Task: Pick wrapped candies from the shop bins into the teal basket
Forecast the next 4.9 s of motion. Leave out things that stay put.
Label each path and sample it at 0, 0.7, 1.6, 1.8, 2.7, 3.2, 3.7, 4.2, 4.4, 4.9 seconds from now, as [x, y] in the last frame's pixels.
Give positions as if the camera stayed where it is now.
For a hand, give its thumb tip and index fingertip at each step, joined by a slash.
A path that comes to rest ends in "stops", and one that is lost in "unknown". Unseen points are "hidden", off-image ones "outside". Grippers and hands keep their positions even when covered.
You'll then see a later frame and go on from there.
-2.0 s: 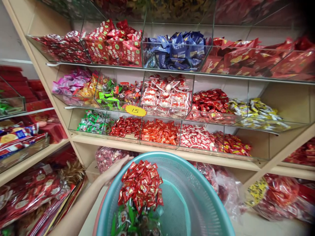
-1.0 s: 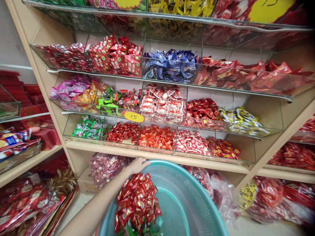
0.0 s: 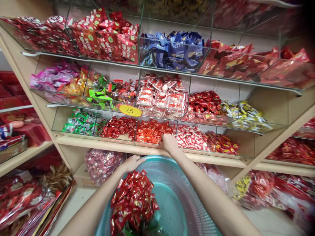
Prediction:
teal plastic basket: [160, 206] [163, 212] [161, 208] [159, 203] [161, 208] [160, 211] [161, 205] [161, 212] [159, 216] [156, 213]
orange-red wrapped candy: hidden [167, 143] [159, 183] [152, 191] stops
orange-red wrapped candy: hidden hidden hidden hidden hidden [160, 152] [157, 167] [153, 184] stops
right hand: [162, 142]/[162, 142] [167, 143]/[166, 146] [165, 174]/[166, 177] [166, 153]/[167, 156] [166, 139]/[165, 134] [163, 158]/[159, 150] [160, 182]/[152, 175] [195, 190]/[192, 184] [191, 192]/[189, 186] [188, 191]/[183, 186]

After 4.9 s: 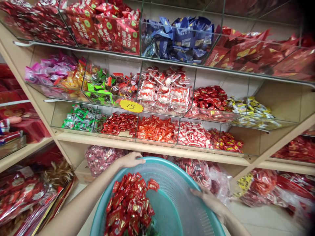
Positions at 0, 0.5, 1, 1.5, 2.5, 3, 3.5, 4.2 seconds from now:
orange-red wrapped candy: hidden hidden hidden [163, 135] [157, 180] [149, 182] hidden hidden
left hand: [145, 161]/[142, 162] [148, 163]/[145, 164] [117, 170]/[126, 170] [106, 193]/[111, 184] [110, 196]/[112, 185] [112, 196]/[113, 184] stops
right hand: [190, 188]/[185, 182] [176, 145]/[171, 142] [160, 134]/[159, 134] [161, 135]/[163, 136] [162, 178]/[162, 179] [155, 185]/[153, 187] [150, 173]/[150, 177] [144, 177]/[143, 179]

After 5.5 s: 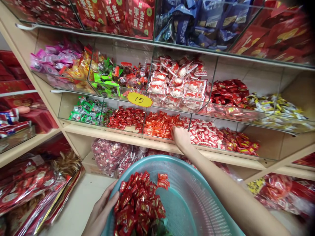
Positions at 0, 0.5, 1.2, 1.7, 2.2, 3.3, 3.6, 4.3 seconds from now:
orange-red wrapped candy: [173, 130] [172, 179] [174, 185] stops
right hand: [174, 130]/[174, 132] [177, 176]/[179, 182] [174, 167]/[175, 170] [166, 135]/[162, 131] [170, 132]/[169, 130] [168, 154]/[168, 153] [166, 133]/[168, 129] [169, 135]/[173, 132]

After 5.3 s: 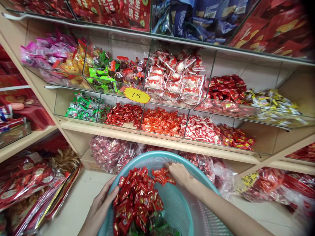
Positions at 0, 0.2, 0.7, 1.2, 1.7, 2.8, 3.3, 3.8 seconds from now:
teal plastic basket: [165, 204] [165, 204] [167, 200] [169, 200] [168, 200] [165, 203] [166, 197] [166, 196]
orange-red wrapped candy: hidden hidden hidden hidden [168, 127] [161, 169] stops
right hand: [170, 172]/[167, 168] [165, 173]/[166, 168] [163, 158]/[164, 155] [169, 129]/[170, 129] [169, 127]/[169, 129] [161, 165]/[163, 170] [176, 126]/[173, 127] [175, 127]/[174, 128]

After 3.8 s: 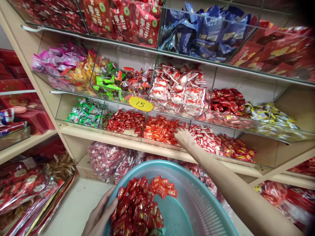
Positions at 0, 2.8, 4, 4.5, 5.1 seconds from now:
teal plastic basket: [168, 212] hidden hidden hidden [159, 201]
right hand: [177, 136]/[176, 137] [170, 140]/[173, 140] [162, 159]/[164, 162] [156, 135]/[160, 136] [156, 137]/[162, 139]

